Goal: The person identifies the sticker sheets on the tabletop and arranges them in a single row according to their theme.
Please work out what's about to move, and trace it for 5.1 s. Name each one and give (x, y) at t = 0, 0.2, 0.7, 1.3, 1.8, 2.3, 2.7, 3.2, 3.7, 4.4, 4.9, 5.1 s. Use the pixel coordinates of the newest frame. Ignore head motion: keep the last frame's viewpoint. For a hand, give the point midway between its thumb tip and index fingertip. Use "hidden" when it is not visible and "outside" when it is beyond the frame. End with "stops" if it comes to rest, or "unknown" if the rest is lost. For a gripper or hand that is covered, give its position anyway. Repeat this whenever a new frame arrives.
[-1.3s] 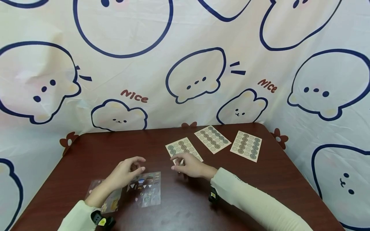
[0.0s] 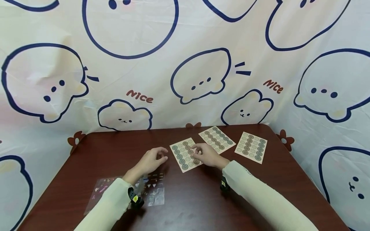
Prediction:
left hand: (163, 155) (165, 154) (166, 153) (174, 153) (176, 157) (172, 156) (172, 157) (172, 157) (172, 157) (173, 157) (172, 155) (172, 153)

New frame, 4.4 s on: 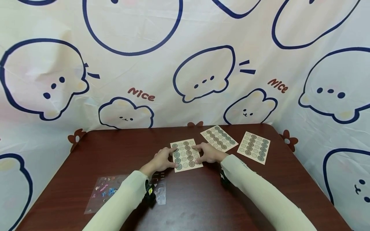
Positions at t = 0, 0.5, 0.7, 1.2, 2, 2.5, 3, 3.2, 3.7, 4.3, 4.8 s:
beige sheet of round stickers: (186, 155) (186, 153) (186, 152) (185, 152) (186, 159) (187, 162) (187, 167) (187, 168) (187, 172) (187, 178) (188, 183)
left hand: (174, 156) (173, 154) (173, 152) (173, 149) (172, 156) (172, 160) (172, 163) (172, 165) (173, 168) (173, 174) (175, 179)
right hand: (190, 154) (189, 147) (188, 147) (189, 148) (189, 153) (190, 157) (191, 160) (191, 161) (192, 165) (191, 171) (193, 178)

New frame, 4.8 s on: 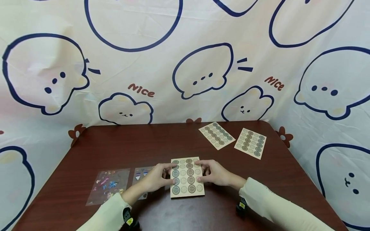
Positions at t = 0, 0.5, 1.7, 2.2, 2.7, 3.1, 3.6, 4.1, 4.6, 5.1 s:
right hand: (191, 172) (190, 173) (189, 175) (190, 176) (189, 176) (189, 176) (190, 177) (190, 177) (192, 173) (195, 165)

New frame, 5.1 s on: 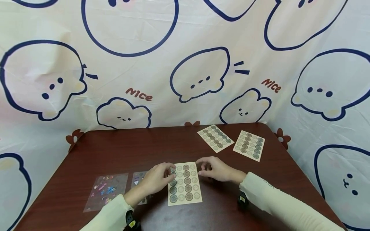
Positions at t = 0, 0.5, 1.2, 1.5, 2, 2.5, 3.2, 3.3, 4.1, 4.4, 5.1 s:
beige sheet of round stickers: (216, 138) (216, 138) (216, 138) (216, 138) (216, 138) (216, 138) (216, 138) (215, 138) (213, 139) (208, 141) (201, 143)
left hand: (173, 171) (177, 165) (180, 158) (181, 156) (185, 152) (188, 146) (189, 146) (190, 146) (189, 146) (186, 146) (180, 146)
right hand: (194, 168) (198, 162) (203, 154) (204, 151) (209, 142) (215, 136) (217, 135) (217, 135) (217, 138) (213, 140) (203, 144)

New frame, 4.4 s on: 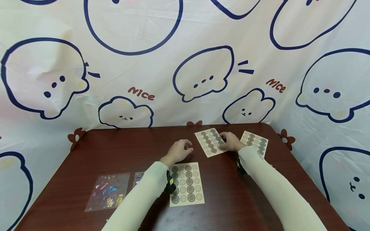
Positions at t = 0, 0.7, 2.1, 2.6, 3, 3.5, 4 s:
beige sheet of round stickers: (211, 142) (203, 143) (193, 146) stops
left hand: (189, 146) (182, 146) stops
right hand: (215, 140) (205, 145) (197, 146) stops

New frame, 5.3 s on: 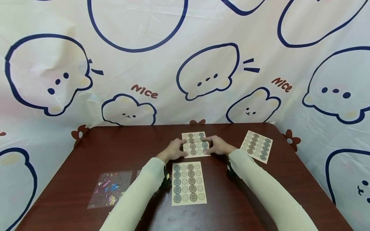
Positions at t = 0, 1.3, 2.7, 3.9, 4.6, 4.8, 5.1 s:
beige sheet of round stickers: (196, 144) (196, 145) (196, 147) (200, 152) (203, 155) (206, 157) (210, 161)
left hand: (184, 146) (184, 146) (184, 147) (186, 152) (190, 156) (192, 157) (197, 161)
right hand: (199, 145) (198, 144) (199, 145) (203, 150) (207, 155) (210, 156) (215, 160)

